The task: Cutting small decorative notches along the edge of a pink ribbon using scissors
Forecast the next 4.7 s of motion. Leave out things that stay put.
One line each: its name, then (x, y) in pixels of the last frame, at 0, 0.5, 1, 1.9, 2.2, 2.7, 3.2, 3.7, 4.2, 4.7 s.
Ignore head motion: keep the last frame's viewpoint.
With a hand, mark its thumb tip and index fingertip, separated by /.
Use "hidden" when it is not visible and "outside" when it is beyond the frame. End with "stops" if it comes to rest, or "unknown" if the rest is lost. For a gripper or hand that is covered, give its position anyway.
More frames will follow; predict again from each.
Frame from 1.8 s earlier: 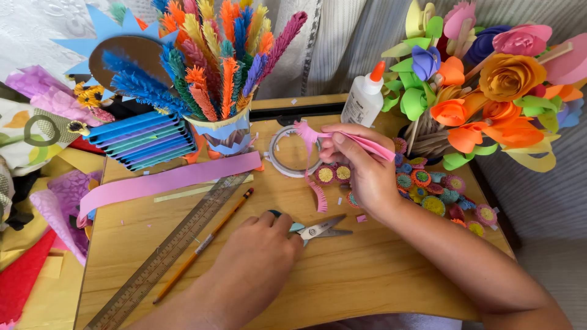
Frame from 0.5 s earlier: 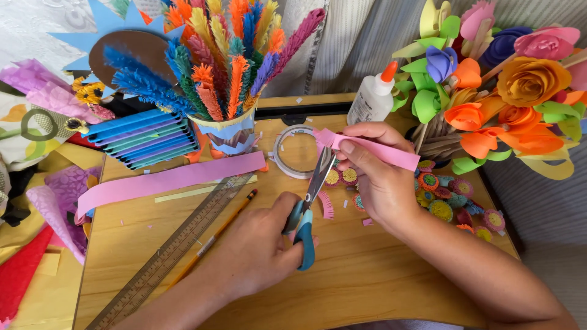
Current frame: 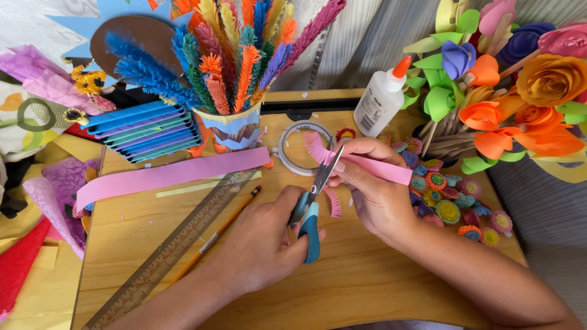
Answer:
left hand: (322, 235)/(304, 218) (324, 233)/(301, 214) (319, 233)/(303, 217) (298, 236)/(298, 221) (297, 236)/(297, 222) (307, 236)/(300, 224) (303, 239)/(297, 226) (301, 238)/(298, 226) (297, 238)/(297, 227) (294, 238)/(295, 222)

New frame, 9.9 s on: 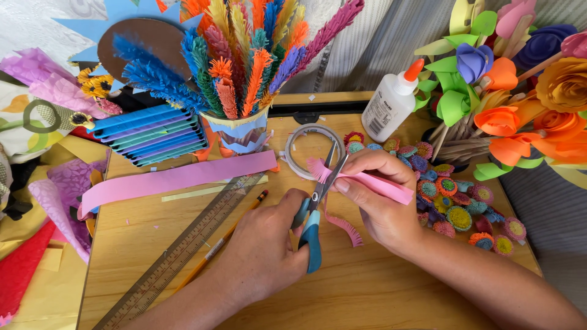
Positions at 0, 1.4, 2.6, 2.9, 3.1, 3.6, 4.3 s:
right hand: (337, 183)/(345, 175) (343, 178)/(355, 167) (336, 185)/(344, 176) (334, 186)/(343, 178) (335, 186)/(343, 178) (346, 175)/(356, 164) (337, 183)/(348, 173)

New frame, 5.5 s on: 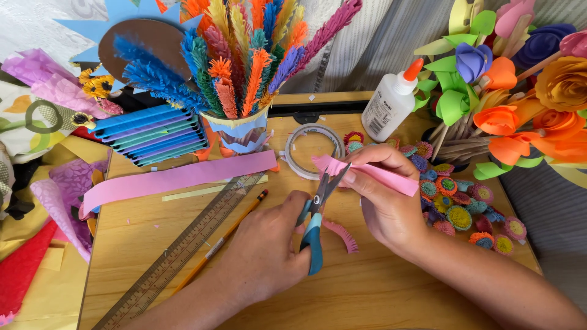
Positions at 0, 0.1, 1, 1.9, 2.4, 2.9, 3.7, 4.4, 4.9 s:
pink ribbon with fringed end: (350, 168) (348, 169) (344, 174) (343, 176) (341, 177) (338, 179) (349, 169) (344, 174) (344, 175)
right hand: (345, 176)/(355, 165) (342, 178)/(353, 166) (336, 181)/(346, 171) (335, 182)/(345, 173) (333, 185)/(342, 174) (330, 186)/(337, 176) (342, 178)/(350, 165) (337, 182)/(345, 170) (337, 183)/(345, 172)

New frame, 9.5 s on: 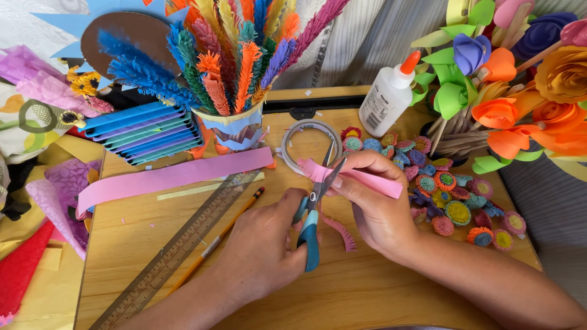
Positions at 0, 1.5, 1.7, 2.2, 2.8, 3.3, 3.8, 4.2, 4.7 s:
left hand: (307, 241)/(307, 215) (301, 240)/(300, 221) (308, 240)/(305, 216) (310, 242)/(308, 220) (307, 239)/(306, 217) (304, 240)/(298, 225) stops

